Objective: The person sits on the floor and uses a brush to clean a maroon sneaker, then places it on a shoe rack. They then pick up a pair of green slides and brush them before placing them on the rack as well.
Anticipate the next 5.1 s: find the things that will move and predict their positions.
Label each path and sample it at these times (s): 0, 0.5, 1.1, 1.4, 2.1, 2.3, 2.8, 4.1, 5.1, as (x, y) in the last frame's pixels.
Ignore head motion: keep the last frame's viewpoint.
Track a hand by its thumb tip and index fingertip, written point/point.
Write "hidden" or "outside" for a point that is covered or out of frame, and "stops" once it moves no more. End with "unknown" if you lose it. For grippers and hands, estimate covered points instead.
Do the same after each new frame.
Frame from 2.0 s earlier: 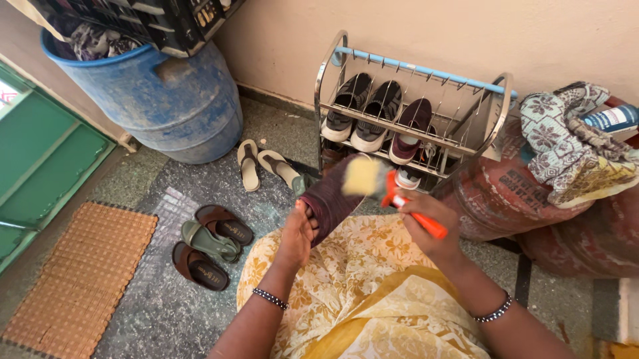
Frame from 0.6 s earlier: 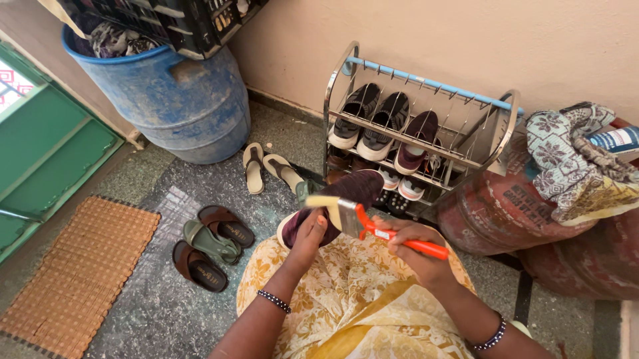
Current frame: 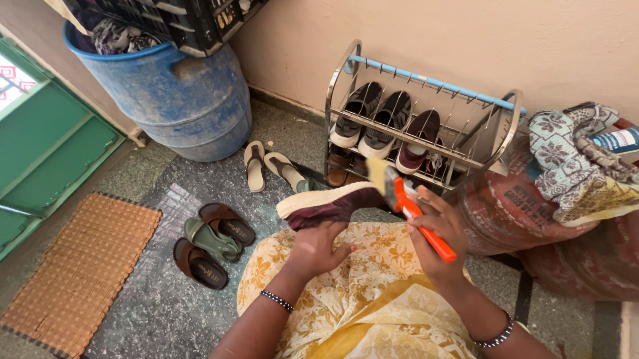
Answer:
orange-handled paint brush: (404, 199) (441, 184) (404, 204) (373, 226) (369, 225) (392, 206) (382, 210) (407, 201) (416, 189)
maroon sneaker: (332, 204) (326, 203) (331, 207) (325, 208) (328, 202) (342, 214) (344, 224) (343, 220) (337, 203)
left hand: (353, 247)/(343, 224) (346, 244)/(343, 226) (347, 248)/(346, 230) (343, 248)/(339, 235) (343, 243)/(339, 234) (345, 241)/(343, 224) (333, 239)/(350, 228) (335, 236)/(337, 236) (324, 220)/(330, 209)
right hand: (410, 225)/(413, 220) (436, 210)/(437, 207) (421, 213)/(429, 207) (387, 250)/(386, 244) (397, 242)/(403, 234) (414, 216)/(420, 210) (404, 227)/(406, 217) (420, 217)/(419, 210) (420, 215)/(421, 209)

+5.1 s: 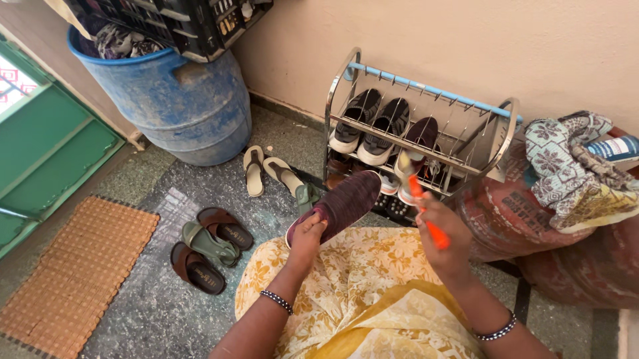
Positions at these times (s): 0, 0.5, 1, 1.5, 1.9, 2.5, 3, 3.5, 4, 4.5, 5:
orange-handled paint brush: (416, 192) (378, 223) (417, 194) (396, 204) (468, 181) (391, 136) (404, 124) (360, 128) (443, 136) (438, 160) (552, 139)
maroon sneaker: (337, 206) (341, 199) (340, 204) (338, 199) (331, 196) (319, 193) (309, 192) (308, 192) (308, 194) (328, 198) (409, 193)
left hand: (324, 223)/(331, 213) (318, 219)/(327, 208) (319, 220)/(327, 209) (312, 217)/(317, 208) (303, 214)/(310, 204) (297, 210)/(304, 201) (291, 209)/(300, 198) (287, 212)/(291, 205) (287, 215)/(289, 211) (303, 217)/(304, 214) (385, 197)/(384, 195)
right hand: (420, 219)/(422, 213) (408, 237)/(414, 237) (409, 228)/(415, 236) (409, 224)/(411, 222) (470, 194)/(474, 190) (393, 145)/(399, 141) (407, 118)/(411, 112) (363, 135)/(364, 133) (447, 125)/(455, 124) (470, 161)/(477, 157) (577, 148)/(593, 134)

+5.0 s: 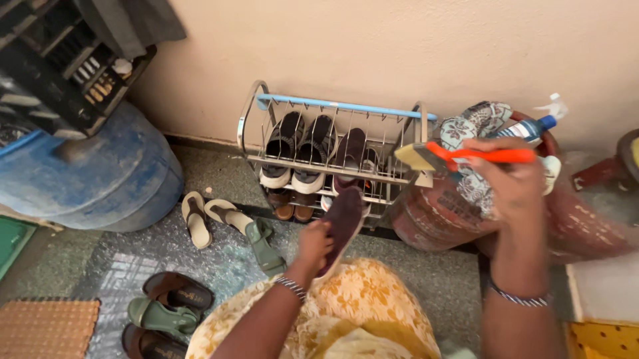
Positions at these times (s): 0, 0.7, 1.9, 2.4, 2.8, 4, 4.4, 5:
orange-handled paint brush: (449, 156) (514, 151) (460, 151) (420, 184) (370, 211) (368, 199) (365, 175) (377, 184)
maroon sneaker: (341, 225) (382, 170) (377, 163) stops
left hand: (327, 225)/(326, 222) (379, 186)/(382, 187) (366, 232)/(372, 210) (342, 247)/(342, 229) (316, 255)/(317, 240) (299, 251)/(299, 239) (293, 244)/(293, 233) (290, 236)/(287, 223)
right hand: (473, 161)/(482, 146) (556, 176)/(561, 168) (477, 168)/(473, 163) (440, 208)/(435, 201) (369, 218)/(371, 206) (360, 205)/(372, 200) (368, 181)/(370, 171) (384, 178)/(384, 175)

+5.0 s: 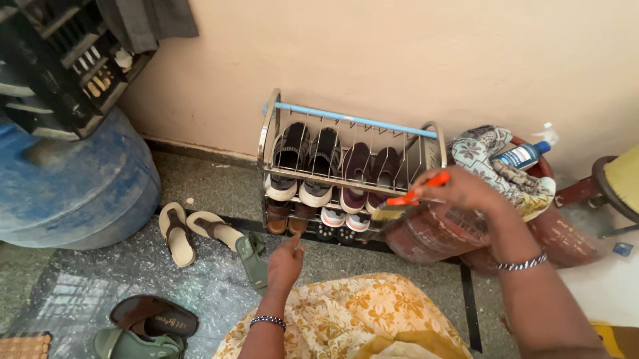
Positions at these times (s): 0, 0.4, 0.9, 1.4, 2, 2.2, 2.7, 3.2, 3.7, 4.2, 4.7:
orange-handled paint brush: (407, 199) (439, 105) (431, 127) (438, 151) (401, 182) (445, 178) (370, 198) (329, 225) (277, 232) (305, 228) (296, 252)
left hand: (300, 249)/(297, 235) (300, 248)/(295, 235) (298, 246)/(293, 233) (297, 246)/(292, 233) (296, 243)/(290, 229) (294, 242)/(287, 229) (297, 244)/(297, 244) (313, 225)/(338, 246) (295, 229)/(303, 228) (307, 248)/(304, 254) (191, 309)/(190, 320)
right hand: (417, 194)/(414, 192) (445, 109)/(445, 105) (441, 117)/(441, 115) (449, 142)/(446, 140) (422, 168)/(421, 170) (437, 177)/(444, 177) (373, 202)/(375, 194) (333, 240)/(329, 231) (316, 266)/(302, 242) (318, 250)/(320, 251) (308, 265)/(315, 260)

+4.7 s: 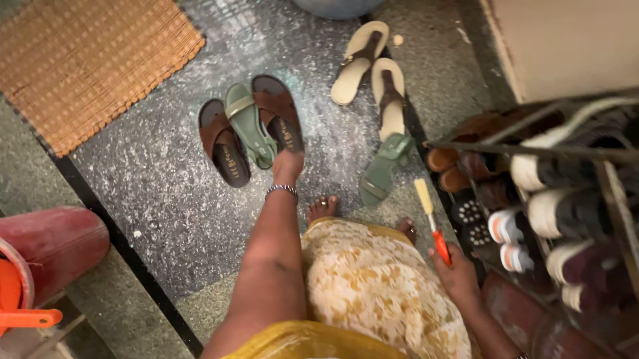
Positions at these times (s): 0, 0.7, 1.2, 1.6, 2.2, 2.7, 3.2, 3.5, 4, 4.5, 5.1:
orange-handled paint brush: (433, 224) (428, 216) (465, 223) (468, 223) (462, 217) (463, 217) (468, 216) (465, 220) (469, 221) (475, 214) (530, 299)
green sandal: (250, 125) (274, 124) (341, 171) (366, 160) (366, 160) (366, 160) (378, 157) (384, 156) (375, 156) (465, 218) outside
green sandal: (384, 169) (384, 169) (384, 169) (418, 155) (429, 154) (367, 137) (367, 134) (370, 137) (368, 137) (424, 189) outside
left hand: (301, 150)/(291, 154) (283, 159)/(277, 160) (348, 203)/(346, 206) (418, 151)/(411, 135) (439, 137)/(443, 131) (391, 178)/(392, 170) (375, 185)/(386, 169) (386, 192)/(400, 178) (384, 192)/(386, 187) (395, 217)/(411, 214) (481, 346)/(508, 358)
right hand: (432, 252)/(440, 251) (432, 241)/(439, 236) (455, 254)/(456, 257) (457, 251)/(458, 253) (453, 246)/(457, 249) (454, 247)/(453, 248) (456, 248)/(454, 249) (455, 251)/(453, 252) (458, 252)/(457, 255) (456, 246)/(460, 244) (472, 345)/(512, 306)

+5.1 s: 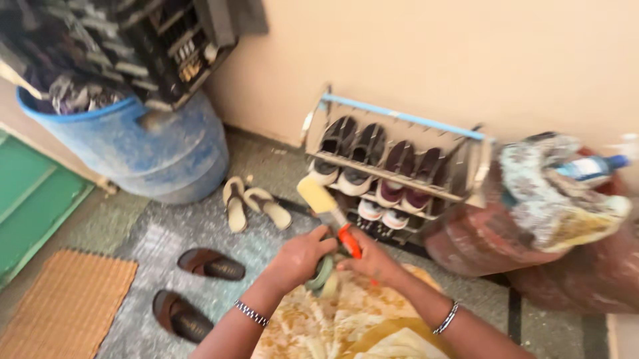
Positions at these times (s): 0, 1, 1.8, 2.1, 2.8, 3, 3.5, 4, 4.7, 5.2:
orange-handled paint brush: (337, 219) (506, 127) (430, 197) (392, 237) (426, 227) (444, 227) (429, 230) (429, 226) (404, 267) (402, 265)
green sandal: (319, 273) (342, 336) outside outside outside (405, 340) (378, 354) (369, 323) (345, 293) (360, 311)
green sandal: (333, 267) (462, 129) (434, 116) stops
left hand: (320, 256)/(333, 250) (311, 261)/(315, 257) (362, 312)/(361, 305) (387, 331)/(387, 332) (371, 357)/(405, 349) (358, 338)/(332, 288) (363, 313)/(325, 295) (337, 297)/(329, 286) (327, 285)/(319, 280) (328, 287)/(316, 283)
right hand: (337, 267)/(336, 230) (473, 165)/(487, 146) (411, 220)/(409, 209) (368, 260)/(380, 250) (398, 241)/(402, 248) (413, 238)/(415, 239) (397, 243)/(401, 242) (399, 237)/(403, 235) (427, 303)/(424, 268) (425, 294)/(425, 263)

